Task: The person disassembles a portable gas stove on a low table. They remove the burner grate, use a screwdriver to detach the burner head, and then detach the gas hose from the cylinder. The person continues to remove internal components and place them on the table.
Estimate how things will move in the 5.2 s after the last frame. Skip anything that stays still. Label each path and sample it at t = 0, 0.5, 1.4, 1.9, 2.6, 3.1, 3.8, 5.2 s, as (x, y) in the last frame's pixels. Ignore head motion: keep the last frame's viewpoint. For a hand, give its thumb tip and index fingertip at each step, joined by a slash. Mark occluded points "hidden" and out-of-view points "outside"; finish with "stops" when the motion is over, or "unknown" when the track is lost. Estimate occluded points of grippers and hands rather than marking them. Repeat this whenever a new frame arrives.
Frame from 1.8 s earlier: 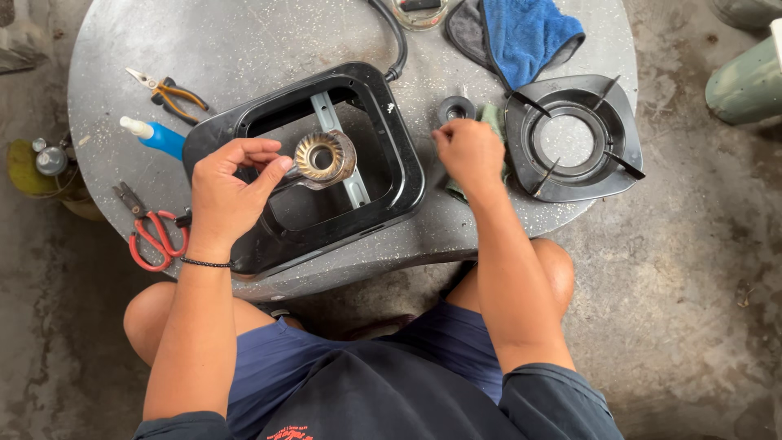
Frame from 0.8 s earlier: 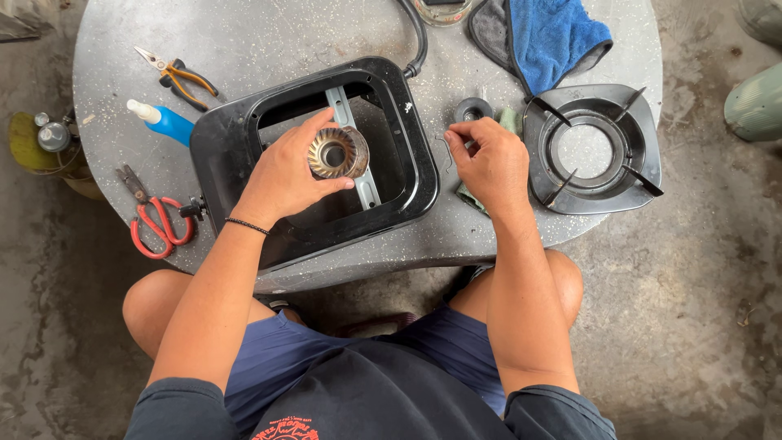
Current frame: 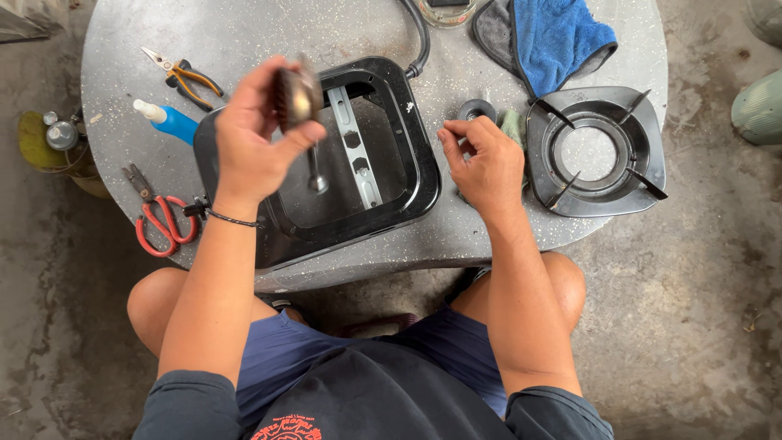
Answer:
metal burner with brass head: (301, 108) (263, 99) (363, 100) (508, 56) (474, 87) (458, 94) (444, 102) (442, 81)
black gas stove body: (318, 161) (318, 161) (318, 161) (318, 161) (318, 161) (318, 161) (318, 161) (213, 112)
left hand: (322, 130)/(286, 56) (200, 99)/(222, 43) (317, 133)/(292, 80) (138, 325)/(156, 279) (250, 439)/outside (295, 408)/(290, 394) (365, 266)/(342, 209) (69, 109)/(149, 90)
right hand: (439, 132)/(447, 127) (358, 201)/(377, 144) (441, 135)/(425, 135) (526, 107)/(522, 110) (498, 116)/(496, 121) (466, 124)/(472, 127) (449, 148)/(469, 126) (354, 181)/(355, 163)

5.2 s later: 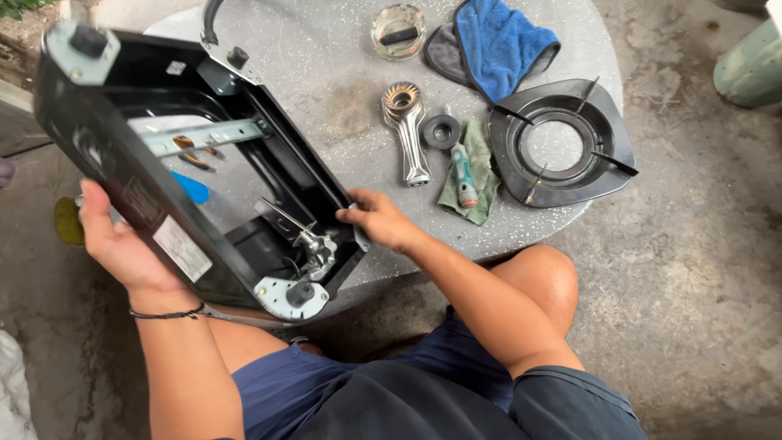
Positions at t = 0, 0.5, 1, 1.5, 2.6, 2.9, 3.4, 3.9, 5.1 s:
black gas stove body: (202, 171) (272, 183) (292, 174) (278, 168) (274, 167) (275, 169) (262, 163) (248, 166) (248, 166)
left hand: (79, 186)/(143, 161) (215, 214)/(253, 222) (248, 215)/(240, 203) (276, 226)/(232, 202) (354, 277)/(312, 253) (348, 282)/(307, 254) (296, 245)/(277, 234) (191, 227)/(184, 241) (234, 195)/(234, 179)
right hand: (339, 213)/(342, 197) (401, 192)/(413, 169) (414, 185)/(422, 165) (410, 177)/(418, 156) (423, 166)/(435, 138) (421, 171)/(433, 147) (419, 159)/(433, 141) (451, 133)/(461, 116) (441, 138)/(449, 127)

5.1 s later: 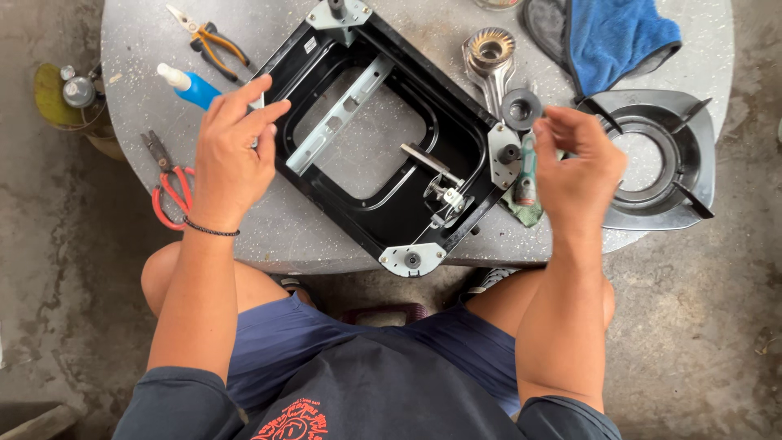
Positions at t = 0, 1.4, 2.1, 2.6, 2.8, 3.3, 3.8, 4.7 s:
black gas stove body: (376, 137) (376, 137) (376, 137) (370, 123) (379, 108) (355, 78) (326, 76) (305, 65)
left hand: (274, 128)/(279, 108) (305, 210)/(320, 187) (239, 206)/(232, 204) (337, 220)/(280, 173) (338, 192)/(282, 141) (303, 151)/(257, 93) (310, 153)/(289, 122) (325, 132)/(279, 112)
right hand: (537, 124)/(551, 114) (545, 156)/(554, 145) (708, 125)/(738, 113) (721, 181)/(738, 187) (715, 178)/(714, 183) (694, 169)/(722, 179) (745, 153)/outside (366, 150)/(401, 139)

